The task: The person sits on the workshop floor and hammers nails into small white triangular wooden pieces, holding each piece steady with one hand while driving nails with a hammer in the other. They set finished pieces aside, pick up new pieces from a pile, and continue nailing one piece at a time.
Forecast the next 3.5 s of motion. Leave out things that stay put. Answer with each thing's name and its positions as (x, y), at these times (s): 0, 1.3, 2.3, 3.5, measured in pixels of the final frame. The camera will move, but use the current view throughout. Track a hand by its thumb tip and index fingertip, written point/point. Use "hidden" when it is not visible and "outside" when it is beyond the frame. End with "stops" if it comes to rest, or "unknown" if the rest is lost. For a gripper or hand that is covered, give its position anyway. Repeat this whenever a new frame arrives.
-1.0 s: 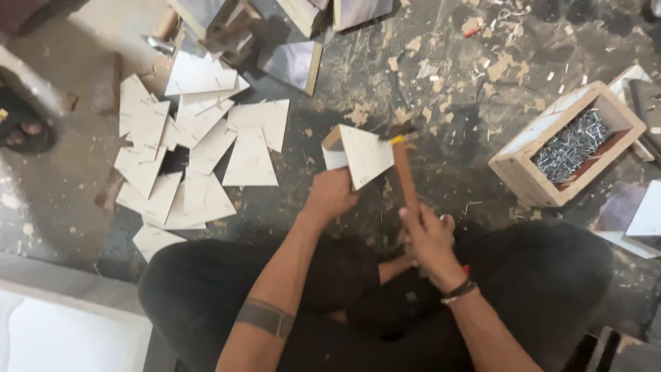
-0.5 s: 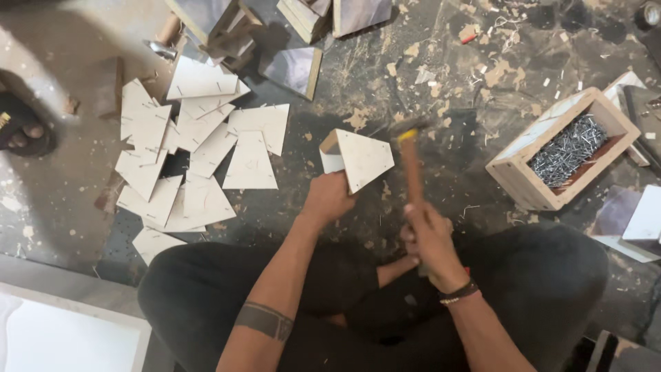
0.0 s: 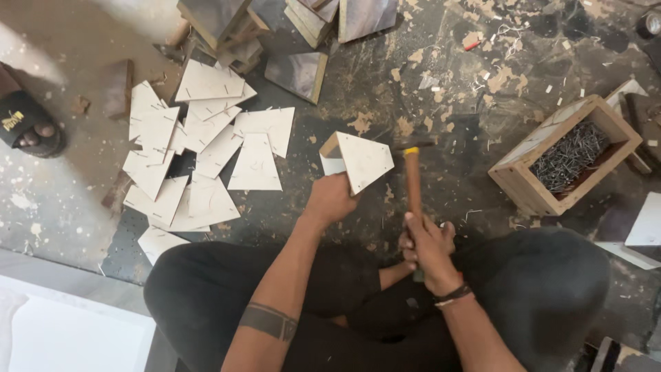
wooden-handled hammer with yellow collar: (414, 194) (400, 139) (413, 165) (415, 174)
left hand: (357, 192)/(354, 182) (355, 197)/(344, 191) (363, 178)/(352, 162) (361, 192)/(366, 173)
right hand: (412, 215)/(408, 229) (386, 154)/(385, 162) (402, 173)/(400, 180) (411, 195)/(418, 194)

